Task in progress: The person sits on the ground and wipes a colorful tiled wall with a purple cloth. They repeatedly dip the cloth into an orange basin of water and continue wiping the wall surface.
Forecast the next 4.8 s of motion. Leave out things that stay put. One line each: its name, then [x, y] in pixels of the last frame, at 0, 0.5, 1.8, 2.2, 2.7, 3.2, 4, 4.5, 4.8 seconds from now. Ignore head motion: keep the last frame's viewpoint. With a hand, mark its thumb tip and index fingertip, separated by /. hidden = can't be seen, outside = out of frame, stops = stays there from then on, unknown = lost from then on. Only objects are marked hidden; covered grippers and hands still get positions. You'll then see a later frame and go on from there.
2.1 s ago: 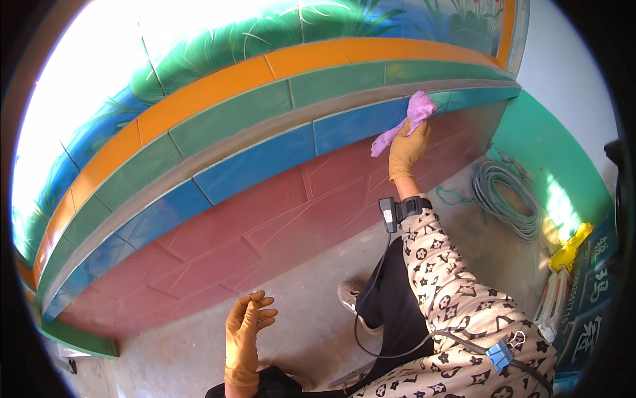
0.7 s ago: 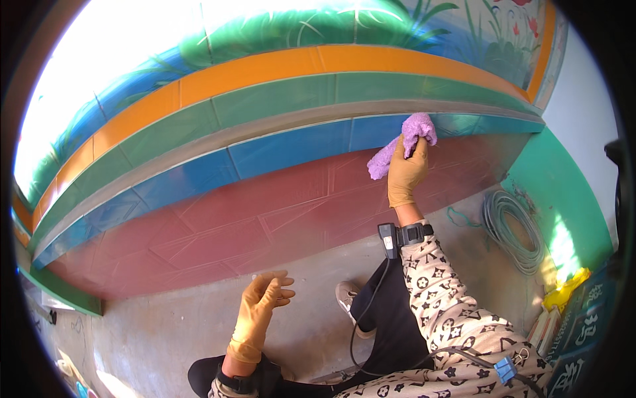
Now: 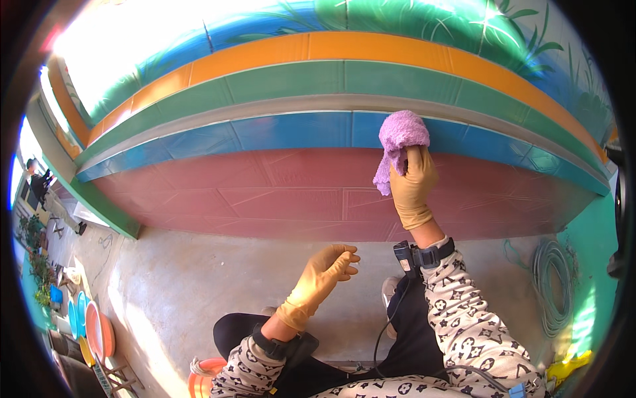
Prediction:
purple cloth: [400, 137] [335, 199] [149, 171] [178, 160] [286, 151] [253, 165] [322, 152] [230, 166] [279, 153]
left hand: [350, 252]/[355, 250] [330, 231]/[328, 219] [155, 168]/[147, 164] [187, 161]/[165, 164] [293, 169]/[271, 150] [253, 167]/[239, 160] [327, 163]/[309, 146] [231, 164]/[204, 162] [277, 162]/[260, 143]
right hand: [393, 151]/[399, 136] [343, 218]/[339, 201] [349, 234]/[344, 228] [350, 238]/[346, 232] [357, 223]/[353, 216] [363, 220]/[357, 213] [363, 221]/[356, 214] [362, 221]/[357, 215] [358, 223]/[353, 216]

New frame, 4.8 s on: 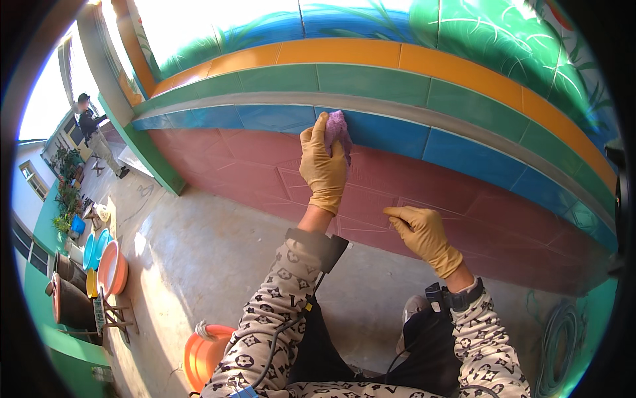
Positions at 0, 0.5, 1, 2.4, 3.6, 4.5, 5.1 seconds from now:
purple cloth: [337, 130] [256, 125] [312, 110] [349, 121] [301, 122] [306, 130] [242, 119]
left hand: [333, 138]/[322, 115] [253, 122]/[241, 118] [312, 115]/[297, 100] [352, 138]/[337, 110] [304, 119]/[288, 115] [305, 123]/[289, 118] [242, 108]/[232, 109]
right hand: [390, 218]/[388, 210] [393, 221]/[391, 214] [389, 222]/[387, 215] [391, 220]/[388, 213] [389, 243]/[385, 233] stops

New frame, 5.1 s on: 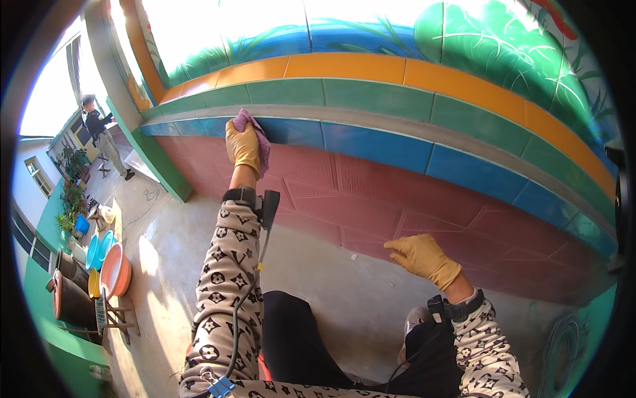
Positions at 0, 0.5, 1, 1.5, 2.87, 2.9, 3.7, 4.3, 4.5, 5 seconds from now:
purple cloth: [250, 130] [343, 154] [379, 143] [436, 187] [453, 191] [454, 192] [497, 233] [558, 234] [548, 219] [506, 144]
left hand: [251, 119]/[240, 120] [338, 149]/[322, 138] [381, 163]/[360, 128] [421, 202]/[430, 167] [371, 209]/[373, 201] [369, 209]/[372, 202] [315, 229]/[319, 228] [323, 235]/[328, 233] [329, 238]/[334, 234] [342, 248]/[346, 243]
right hand: [392, 256]/[388, 247] [391, 256]/[388, 247] [390, 261]/[386, 250] [397, 252]/[401, 248] [451, 204]/[468, 188] [452, 206]/[470, 190] [494, 230]/[509, 226] [556, 237]/[559, 233] [547, 227]/[554, 217] [499, 153]/[511, 133]

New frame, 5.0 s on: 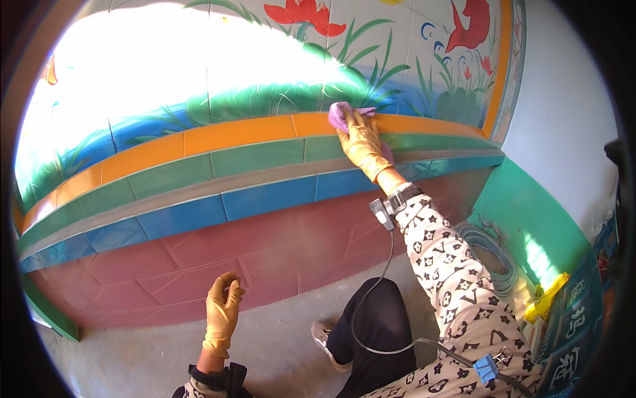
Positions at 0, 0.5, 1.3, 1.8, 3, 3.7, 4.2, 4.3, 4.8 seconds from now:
purple cloth: [344, 117] [259, 131] [151, 136] [187, 109] [266, 268] [255, 290] [259, 275] stops
left hand: [237, 282]/[236, 274] [258, 281]/[255, 275] [257, 275]/[250, 268] [308, 254]/[306, 257] [232, 264]/[214, 251] outside outside outside outside
right hand: [339, 128]/[346, 106] [262, 147]/[252, 123] [163, 142]/[144, 132] [193, 114]/[180, 107] [281, 254]/[268, 254] [268, 278]/[246, 279] [269, 260]/[257, 258] [267, 260]/[256, 258] [264, 256]/[254, 256]

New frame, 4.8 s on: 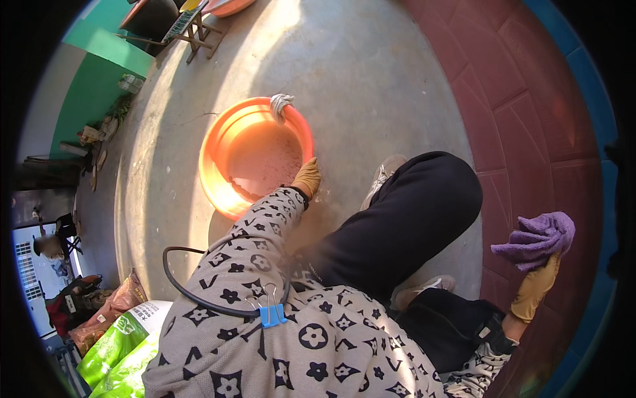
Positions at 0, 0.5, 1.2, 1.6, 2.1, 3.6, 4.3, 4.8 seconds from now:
purple cloth: [539, 240] [537, 236] [534, 228] [536, 231] [537, 225] [531, 236] [532, 236] [528, 232]
orange plastic basin: [256, 158] [250, 158] [242, 163] [231, 169] [240, 159] stops
small white-gray rag: [280, 104] [280, 104] [280, 104] [280, 104] [280, 104] [254, 142] [228, 140] [323, 45]
left hand: [314, 182]/[310, 174] [300, 188]/[297, 179] [262, 203]/[270, 191] [251, 225]/[253, 215] [289, 230]/[288, 225] [250, 143]/[247, 135] [223, 127]/[224, 131] [315, 37]/[313, 33]
right hand: [557, 249]/[552, 235] [557, 243]/[550, 229] [555, 233]/[547, 220] [555, 236]/[549, 223] [549, 231]/[545, 219] [551, 234]/[548, 220] [544, 236]/[546, 220] [553, 230]/[540, 221]

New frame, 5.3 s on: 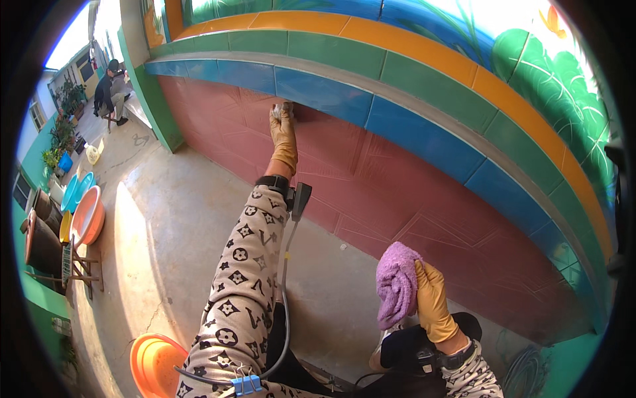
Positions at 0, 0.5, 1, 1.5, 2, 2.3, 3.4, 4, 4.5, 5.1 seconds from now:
purple cloth: [396, 282] [402, 282] [403, 286] [398, 279] [400, 277] [399, 278] [352, 258] [353, 271] [350, 277] [367, 293]
small white-gray rag: [277, 110] [370, 131] [265, 105] [341, 152] [328, 72] [416, 106] [434, 117] [507, 160] [589, 259] [557, 211]
left hand: [282, 105]/[278, 101] [375, 135]/[364, 108] [273, 99]/[263, 97] [340, 152]/[331, 133] [362, 83]/[336, 70] [441, 132]/[423, 109] [361, 247]/[359, 224] [361, 265]/[364, 244] [360, 272]/[360, 250] [376, 289]/[376, 263]
right hand: [419, 260]/[400, 262] [421, 262]/[406, 270] [421, 266]/[407, 276] [419, 262]/[402, 266] [421, 263]/[403, 267] [418, 262]/[402, 269] [412, 167]/[420, 148] [501, 177]/[503, 164] [587, 255]/[585, 259] [555, 218]/[554, 211]

